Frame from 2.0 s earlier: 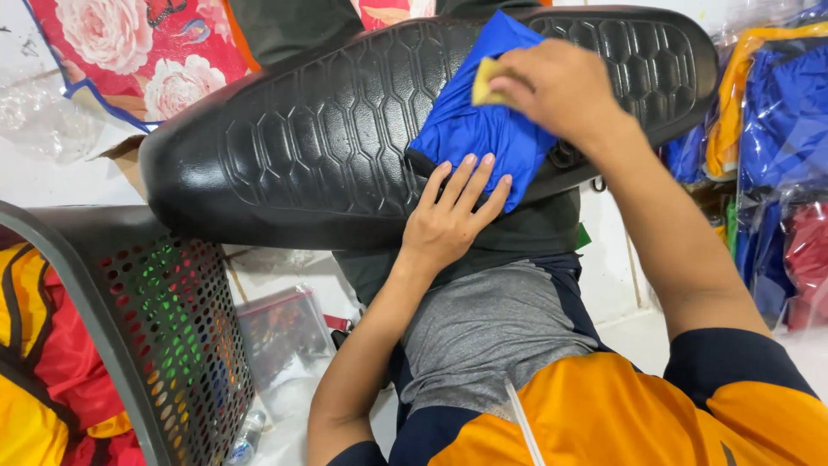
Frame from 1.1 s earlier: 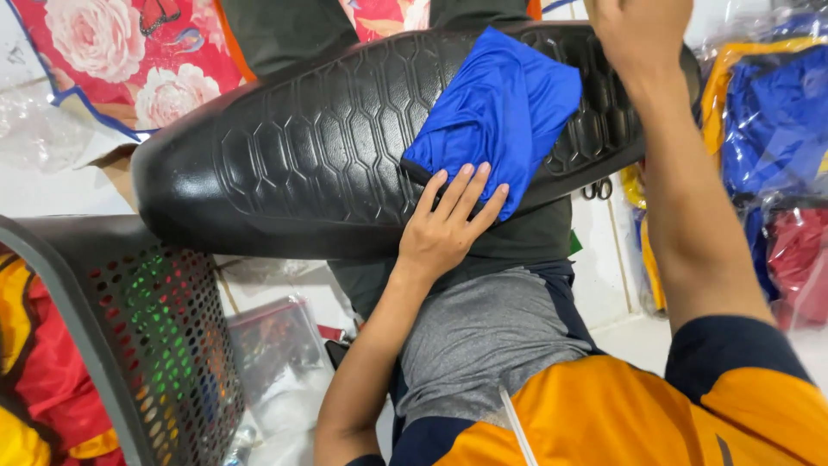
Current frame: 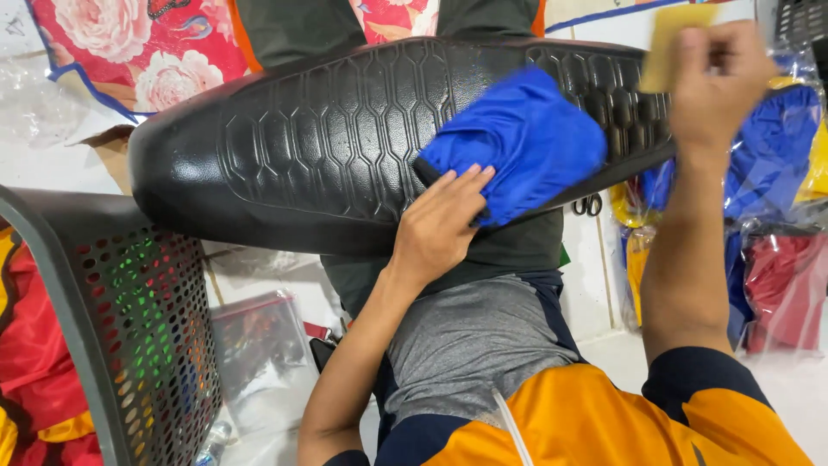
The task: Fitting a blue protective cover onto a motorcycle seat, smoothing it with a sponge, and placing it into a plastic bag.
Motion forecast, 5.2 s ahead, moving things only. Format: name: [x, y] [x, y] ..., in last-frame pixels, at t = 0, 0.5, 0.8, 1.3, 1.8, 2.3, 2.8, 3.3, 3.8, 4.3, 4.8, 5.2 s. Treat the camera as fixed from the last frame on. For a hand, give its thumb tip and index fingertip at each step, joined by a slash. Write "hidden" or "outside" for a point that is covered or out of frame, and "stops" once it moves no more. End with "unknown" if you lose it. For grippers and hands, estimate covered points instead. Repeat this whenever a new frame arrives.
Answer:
blue fabric seat cover: [514, 145] [489, 139] [495, 130] [497, 133] [494, 134] [484, 134] [491, 126] [489, 131] [484, 130] [484, 122] stops
yellow sponge: [675, 47] [728, 69] [472, 121] [549, 37] [586, 29] [569, 117] [598, 100] [545, 38] [513, 164] [596, 220] hidden hidden
left hand: [467, 203]/[480, 195] [413, 131]/[392, 120] [442, 137]/[409, 94] [482, 171]/[413, 106] [487, 169]/[406, 110] [447, 155]/[407, 111] [450, 153]/[407, 111] [448, 154]/[403, 113] [436, 157]/[403, 115] [394, 198]/[359, 155] [246, 281]/[229, 272] [262, 288]/[248, 288]
right hand: [689, 29]/[692, 53] [768, 59]/[750, 87] [482, 116]/[498, 122] [556, 30]/[566, 39] [597, 10]/[606, 33] [577, 110]/[589, 123] [606, 89]/[611, 111] [547, 44]/[557, 46] [524, 153]/[537, 162] [597, 211]/[611, 218] [580, 226]/[581, 224] [578, 229]/[578, 231]

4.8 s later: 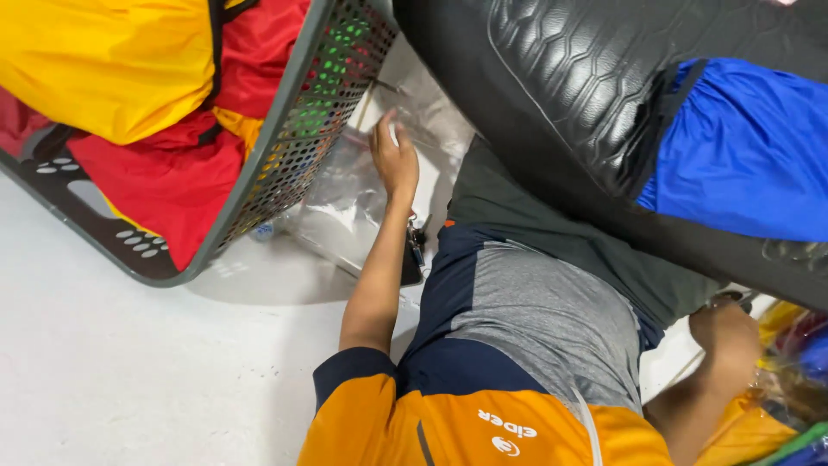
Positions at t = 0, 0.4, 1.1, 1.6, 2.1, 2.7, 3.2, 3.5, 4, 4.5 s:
clear plastic bag: [343, 207] [343, 207] [337, 189] [345, 188] [350, 175] [402, 150] [422, 137] [472, 125] [734, 58] outside
left hand: [399, 127]/[392, 110] [396, 145]/[387, 136] [415, 117]/[391, 105] [410, 121]/[403, 103] [398, 123]/[400, 117] [424, 102]/[430, 70] [419, 101]/[429, 67] [537, 197]/[556, 117] outside outside
right hand: [709, 315]/[708, 314] [715, 316]/[710, 318] [704, 305]/[705, 306] [708, 307]/[698, 305] [701, 305]/[696, 304] [694, 303]/[695, 298] [692, 303]/[688, 298] [693, 306]/[691, 300] [699, 302]/[693, 296] [712, 300]/[702, 291]

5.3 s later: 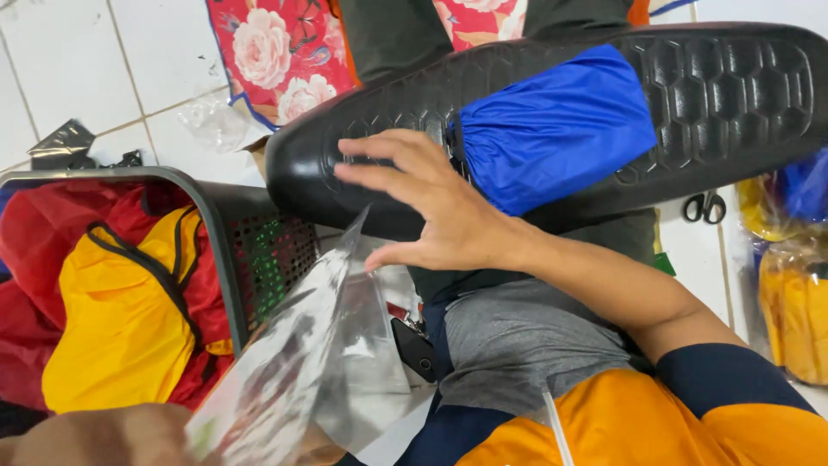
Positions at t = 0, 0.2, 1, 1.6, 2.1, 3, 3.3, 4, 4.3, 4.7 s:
blue fabric seat cover: [554, 128] [554, 128] [554, 128] [554, 128] [548, 144] [623, 139] [677, 146] [566, 201] [537, 215] [533, 216]
clear plastic bag: [291, 356] [272, 348] [375, 166] [392, 155] [384, 154] [392, 158] [398, 151] [403, 136] stops
right hand: [365, 271]/[345, 166] [375, 263]/[370, 239] [460, 197]/[457, 184] [541, 155]/[527, 119] [486, 139]/[468, 91] [575, 136]/[574, 107] [678, 135]/[671, 86] [550, 150]/[571, 123] [529, 166]/[551, 147] [528, 160]/[543, 154]

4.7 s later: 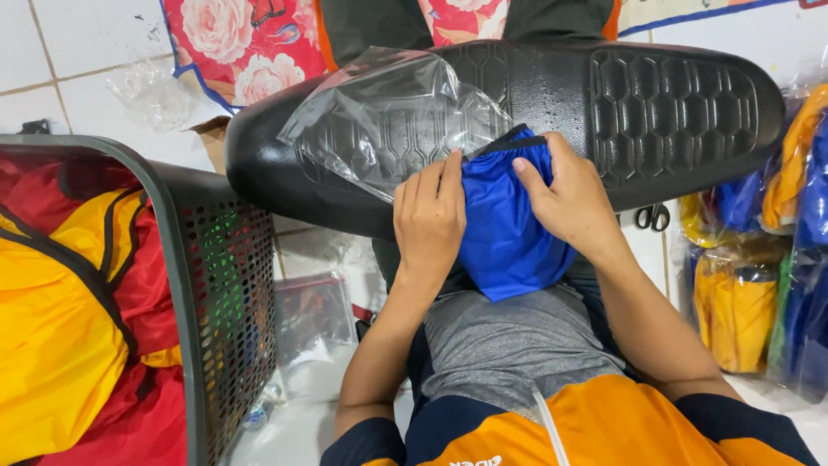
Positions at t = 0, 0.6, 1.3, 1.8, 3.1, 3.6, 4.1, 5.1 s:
blue fabric seat cover: [512, 217] [520, 216] [514, 211] [528, 203] [485, 173] [470, 169] [461, 167] [397, 124]
clear plastic bag: [395, 127] [388, 124] [389, 127] [396, 124] [383, 115] [383, 114] [380, 118] [389, 122]
left hand: [453, 168]/[453, 151] [458, 164]/[462, 149] [471, 170]/[478, 155] [480, 175]/[491, 155] [490, 171]/[485, 147] [491, 174]/[486, 148] [497, 174]/[491, 148] [481, 164]/[498, 135]
right hand: [519, 160]/[532, 155] [510, 161]/[533, 168] [497, 247]/[521, 190] [522, 232]/[489, 192] [468, 207]/[457, 170] [456, 200]/[443, 144] [443, 197]/[415, 154] [383, 168]/[352, 108]

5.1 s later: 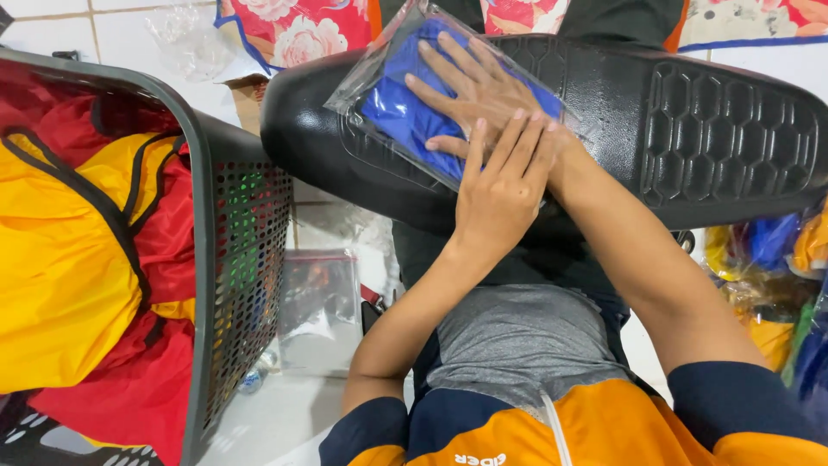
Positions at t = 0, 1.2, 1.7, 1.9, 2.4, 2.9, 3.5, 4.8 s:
blue fabric seat cover: [453, 104] [459, 94] [458, 104] [454, 98] [457, 103] [466, 109] [475, 112] [474, 124]
clear plastic bag: [442, 101] [453, 99] [455, 115] [453, 113] [449, 116] [454, 119] [466, 120] [488, 104]
left hand: [531, 157]/[554, 130] [546, 202]/[551, 151] [466, 71]/[440, 31] [462, 75]/[437, 37] [460, 79]/[433, 45] [466, 58]/[428, 22] [461, 61]/[429, 29] [449, 209]/[433, 166]
right hand: [427, 148]/[405, 80] [543, 220]/[535, 183] [475, 100]/[499, 45] [473, 107]/[494, 59] [491, 133]/[506, 82] [507, 148]/[521, 100] [515, 154]/[536, 98] [571, 289]/[545, 237]

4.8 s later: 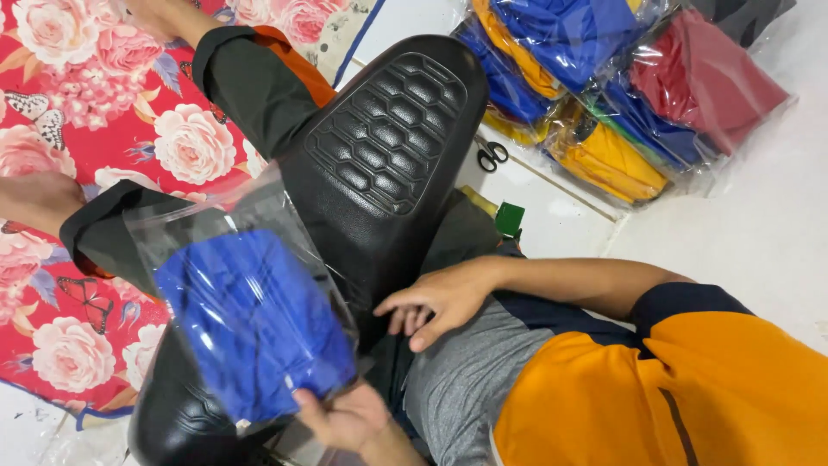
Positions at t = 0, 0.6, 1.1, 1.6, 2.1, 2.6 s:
blue fabric seat cover: [255, 324] [355, 294] [293, 303] [372, 156] outside [552, 8]
clear plastic bag: [246, 304] [339, 284] [287, 309] [359, 160] outside [552, 8]
left hand: [300, 396]/[272, 369] [358, 369]/[349, 331] [356, 341]/[309, 324] [349, 335]/[307, 302] [304, 361]/[283, 345] [302, 363]/[285, 348]
right hand: [420, 344]/[382, 318] [426, 299]/[396, 285] [428, 235]/[384, 212] [455, 150]/[446, 110] [624, 27]/[655, 1] outside

